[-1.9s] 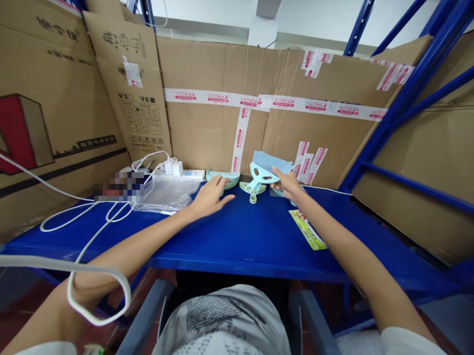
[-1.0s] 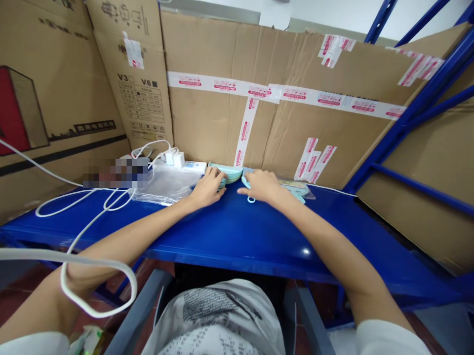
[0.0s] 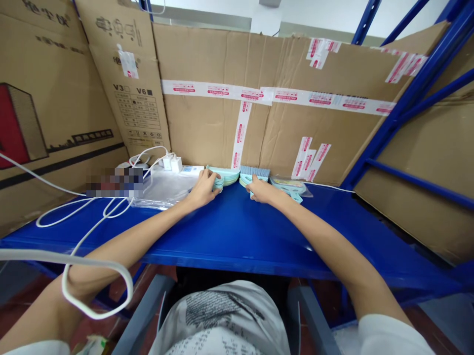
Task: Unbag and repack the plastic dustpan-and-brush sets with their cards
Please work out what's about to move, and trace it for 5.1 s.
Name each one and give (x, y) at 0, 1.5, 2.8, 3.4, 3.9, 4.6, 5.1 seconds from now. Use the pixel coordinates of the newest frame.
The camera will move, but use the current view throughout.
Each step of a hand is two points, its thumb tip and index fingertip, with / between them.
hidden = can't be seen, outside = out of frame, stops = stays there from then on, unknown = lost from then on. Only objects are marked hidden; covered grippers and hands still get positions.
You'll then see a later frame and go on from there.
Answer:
light blue hand brush: hidden (294, 187) (265, 189) (251, 193) (250, 197) (158, 122) (141, 115)
light blue plastic dustpan: (289, 187) (296, 188) (274, 193) (260, 196) (263, 200) (163, 120) (144, 112)
clear plastic bag: (292, 186) (293, 186) (279, 196) (261, 196) (259, 203) (252, 173) (179, 179)
yellow-green product card: hidden hidden (250, 186) (238, 194) (238, 197) (148, 127) (131, 122)
left hand: (219, 189)/(221, 180) (222, 178)/(219, 173) (231, 187)/(236, 188) (236, 189)/(227, 185) (237, 191)/(229, 189) (148, 129)/(149, 126) (134, 125)/(137, 123)
right hand: (253, 198)/(249, 193) (307, 192)/(309, 182) (287, 191)/(279, 176) (272, 195)/(269, 168) (270, 181)/(272, 191) (267, 163)/(273, 150) (199, 169)/(197, 168)

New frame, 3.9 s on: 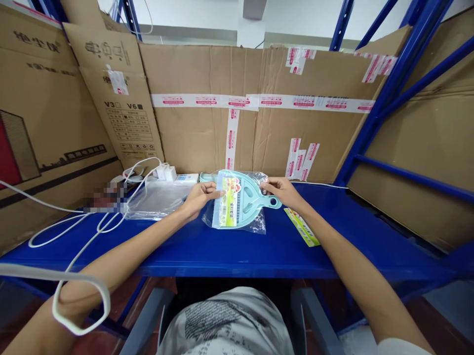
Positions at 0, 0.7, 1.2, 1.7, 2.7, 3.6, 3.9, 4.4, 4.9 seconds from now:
light blue hand brush: (241, 200) (148, 135) (131, 129) (134, 130) (137, 131) (151, 137) (190, 159) (225, 185) (228, 188)
light blue plastic dustpan: (243, 201) (150, 133) (132, 127) (135, 128) (139, 130) (153, 135) (191, 159) (223, 187) (227, 191)
clear plastic bag: (241, 205) (238, 178) (171, 188) (167, 191) (161, 195) (160, 201) stops
yellow-green product card: (230, 201) (138, 139) (120, 135) (123, 137) (129, 137) (142, 143) (183, 157) (219, 183) (227, 173)
left hand: (228, 196)/(221, 193) (138, 141)/(139, 138) (125, 139)/(127, 136) (128, 140)/(128, 137) (130, 140)/(133, 137) (141, 146)/(141, 144) (182, 156)/(176, 157) (214, 178)/(208, 177) (216, 181)/(209, 181)
right hand: (259, 183)/(264, 193) (256, 165)/(262, 152) (192, 177)/(190, 176) unknown

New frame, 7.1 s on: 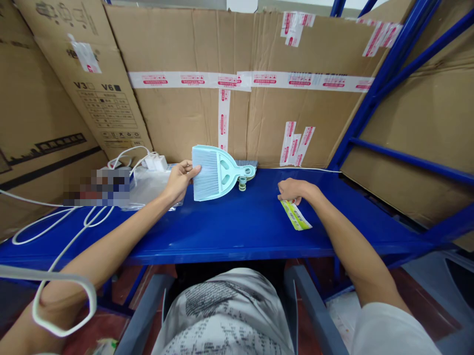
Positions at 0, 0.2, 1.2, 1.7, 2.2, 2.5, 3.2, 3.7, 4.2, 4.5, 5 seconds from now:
light blue hand brush: (217, 173) (217, 173) (207, 154) (193, 154) (239, 167) stops
light blue plastic dustpan: (218, 175) (218, 175) (207, 164) (203, 166) (209, 167) stops
yellow-green product card: (295, 214) (293, 214) (275, 211) stops
left hand: (205, 168)/(198, 168) (205, 168)/(199, 168) (186, 160)/(189, 160) (197, 165)/(195, 167) (206, 175)/(207, 174) (207, 175)/(207, 174) (206, 173)/(207, 173) (209, 190)/(207, 166) (209, 189)/(207, 167) stops
right hand: (279, 201)/(283, 201) (277, 196)/(283, 196) (219, 167)/(216, 164) (194, 164)/(198, 160) (237, 165)/(241, 163) (230, 168)/(236, 164) (276, 150)/(273, 152) (251, 190)/(250, 193) (244, 199)/(239, 194) stops

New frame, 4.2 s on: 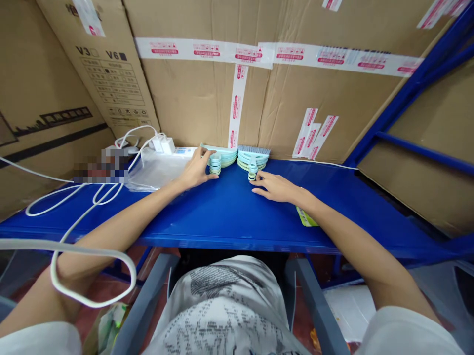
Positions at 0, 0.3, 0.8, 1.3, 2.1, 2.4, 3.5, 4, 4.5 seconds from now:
light blue plastic dustpan: (220, 155) (220, 155) (220, 155) (220, 155) (220, 155) (220, 155) (220, 155) (220, 154) (222, 140)
left hand: (218, 176)/(217, 153) (219, 176)/(217, 151) (220, 173)/(217, 152) (218, 164)/(216, 153) (214, 161)/(213, 160) (216, 163)/(215, 161) (216, 164)/(215, 161) (217, 167)/(212, 163) (209, 148)/(202, 151)
right hand: (254, 189)/(249, 184) (252, 189)/(248, 184) (252, 188)/(248, 183) (267, 168)/(270, 175) (286, 153)/(296, 166) (283, 155)/(291, 169) (258, 177)/(253, 176) (263, 170)/(260, 174) (266, 164)/(263, 167)

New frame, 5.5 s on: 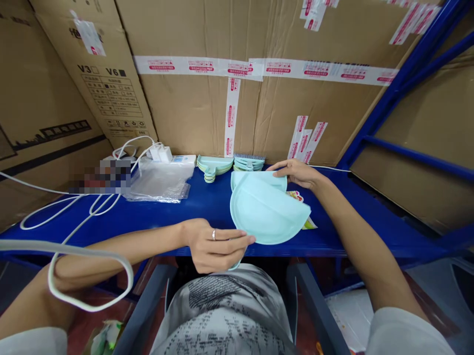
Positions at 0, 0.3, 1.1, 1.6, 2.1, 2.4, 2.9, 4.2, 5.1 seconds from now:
light blue plastic dustpan: (267, 210) (236, 212) (214, 207) stops
light blue plastic dustpan: (256, 178) (271, 206) (266, 208) (266, 205) stops
left hand: (232, 262)/(230, 261) (235, 265)/(230, 262) (229, 198)/(230, 194) (222, 201)/(230, 194) (223, 200)/(231, 194) (223, 200)/(231, 194) (224, 200)/(231, 194) (223, 199)/(231, 194) (219, 175)/(220, 179)
right hand: (271, 178)/(267, 174) (274, 193)/(273, 190) (260, 207)/(257, 195) (261, 204)/(259, 192) (260, 203)/(257, 192) (262, 203)/(258, 192) (261, 203)/(258, 192) (261, 203)/(258, 192) (248, 174)/(250, 170)

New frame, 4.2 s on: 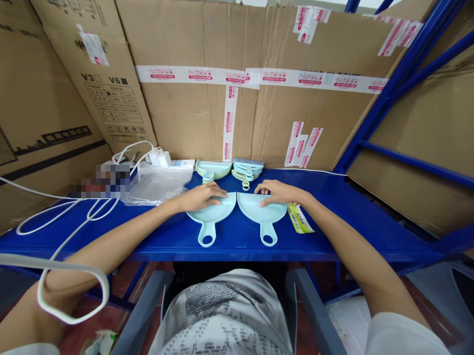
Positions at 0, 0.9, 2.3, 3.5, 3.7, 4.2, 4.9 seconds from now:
light blue hand brush: (248, 167) (242, 164) (219, 207) (259, 210) (259, 210) (259, 204) (259, 204)
left hand: (221, 203)/(229, 198) (216, 179)/(218, 183) (185, 151)/(191, 156) (199, 242)/(219, 232) (200, 241)/(215, 236) (200, 228)/(213, 228) (202, 238)/(204, 237)
right hand: (259, 207)/(256, 196) (245, 178)/(248, 174) (212, 219)/(220, 218) (269, 236)/(253, 226) (268, 236)/(252, 226) (271, 226)/(255, 219) (265, 245)/(262, 234)

